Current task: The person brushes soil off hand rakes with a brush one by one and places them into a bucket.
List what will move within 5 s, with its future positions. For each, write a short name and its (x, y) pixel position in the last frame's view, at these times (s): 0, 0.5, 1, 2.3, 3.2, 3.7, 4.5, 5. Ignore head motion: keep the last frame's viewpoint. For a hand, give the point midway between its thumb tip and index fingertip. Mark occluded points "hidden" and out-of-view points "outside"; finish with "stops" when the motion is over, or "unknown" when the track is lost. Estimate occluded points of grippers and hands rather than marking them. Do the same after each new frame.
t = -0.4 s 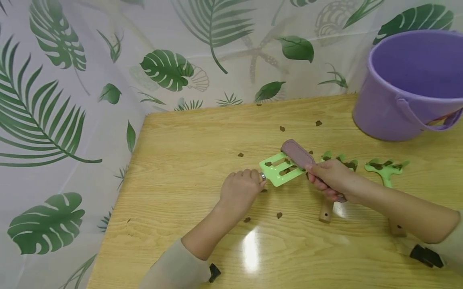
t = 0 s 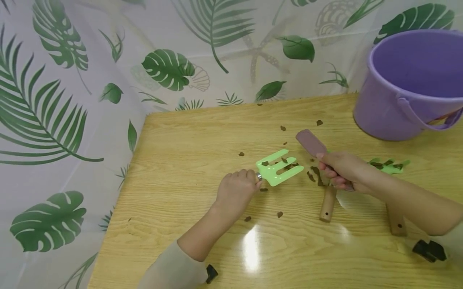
mauve cleaning brush: (320, 153) (315, 155) (294, 168) (304, 163) (308, 160) (299, 179) (295, 163) (307, 149)
green three-pronged hand fork with wooden handle: (265, 174) (266, 172) (273, 169) (272, 170) (268, 169) (269, 168) (283, 176) (274, 173)
left hand: (260, 178) (261, 176) (266, 174) (265, 175) (262, 175) (264, 173) (275, 178) (269, 179)
right hand: (318, 162) (314, 165) (297, 176) (306, 172) (308, 169) (302, 187) (296, 171) (306, 156)

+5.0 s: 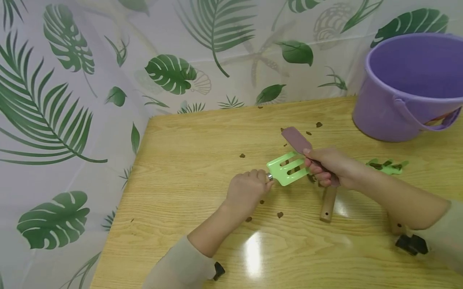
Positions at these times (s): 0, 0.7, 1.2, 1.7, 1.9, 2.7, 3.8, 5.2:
mauve cleaning brush: (307, 149) (320, 145) (310, 153) (298, 178) (295, 180) (302, 155) (302, 168) (308, 163)
green three-pronged hand fork with wooden handle: (275, 174) (269, 174) (265, 170) (266, 173) (268, 176) (275, 180) (267, 174) (271, 179)
right hand: (306, 157) (319, 154) (313, 165) (304, 187) (300, 189) (306, 166) (308, 177) (312, 172)

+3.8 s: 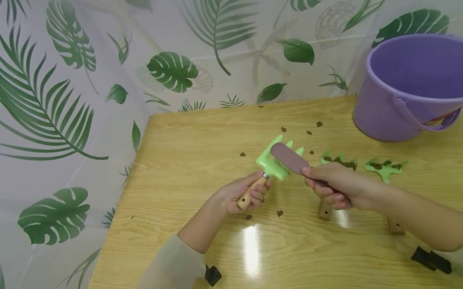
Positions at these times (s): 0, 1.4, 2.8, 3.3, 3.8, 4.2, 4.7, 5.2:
mauve cleaning brush: (302, 167) (309, 162) (443, 168) (452, 165) (446, 161) (459, 165) (451, 162) (443, 160)
green three-pronged hand fork with wooden handle: (268, 173) (272, 178) (392, 78) (384, 83) hidden hidden hidden hidden
left hand: (270, 175) (274, 180) (388, 87) (394, 84) (417, 74) (395, 95) (362, 161) (328, 193)
right hand: (308, 175) (312, 171) (430, 174) (442, 172) (437, 168) (446, 172) (440, 170) (433, 169)

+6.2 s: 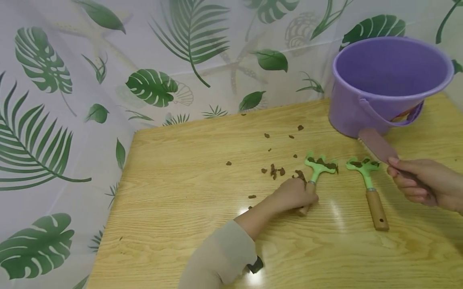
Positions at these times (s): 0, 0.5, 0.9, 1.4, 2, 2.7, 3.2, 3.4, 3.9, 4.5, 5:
mauve cleaning brush: (391, 157) (380, 158) (372, 156) (345, 163) (314, 169) (305, 172) (303, 172) (303, 173) (298, 174) (308, 152) (295, 173)
green hand rake with wooden handle: (313, 182) (310, 178) (309, 176) (296, 175) (287, 179) (279, 182) (277, 184) (278, 185) (272, 188) (259, 193) (265, 189)
left hand: (313, 197) (313, 178) (309, 175) (298, 174) (287, 177) (282, 181) (279, 183) (279, 183) (274, 186) (263, 192) (267, 188)
right hand: (384, 166) (376, 166) (369, 166) (346, 174) (317, 178) (308, 179) (307, 180) (307, 180) (303, 180) (310, 161) (299, 180)

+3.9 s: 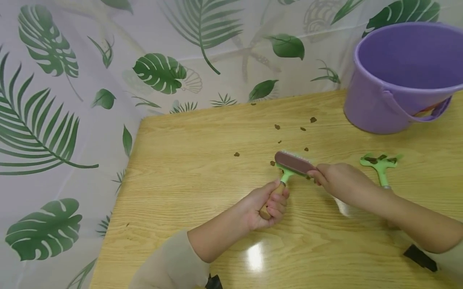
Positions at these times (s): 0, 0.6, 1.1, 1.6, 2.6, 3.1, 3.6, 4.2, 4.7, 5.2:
mauve cleaning brush: (310, 169) (322, 147) (308, 168) (304, 173) (303, 164) (304, 163) (301, 166) (302, 166) (307, 155) (319, 144)
green hand rake with wooden handle: (283, 183) (269, 188) (275, 185) (276, 181) (278, 178) (279, 176) (277, 181) (277, 183) (274, 191) (273, 187)
left hand: (285, 182) (272, 187) (277, 183) (278, 181) (281, 179) (281, 177) (280, 181) (280, 183) (277, 190) (276, 187)
right hand: (314, 176) (323, 157) (311, 176) (310, 182) (310, 173) (311, 172) (310, 174) (309, 174) (313, 164) (320, 156)

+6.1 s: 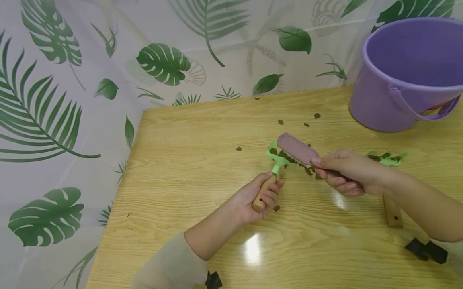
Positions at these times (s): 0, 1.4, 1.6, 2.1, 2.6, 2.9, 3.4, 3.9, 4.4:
mauve cleaning brush: (314, 158) (305, 167) (305, 165) (302, 163) (300, 165) (301, 164) (303, 161) (308, 158) (326, 140)
right hand: (320, 166) (309, 175) (309, 173) (308, 170) (308, 172) (310, 171) (312, 171) (315, 169) (328, 151)

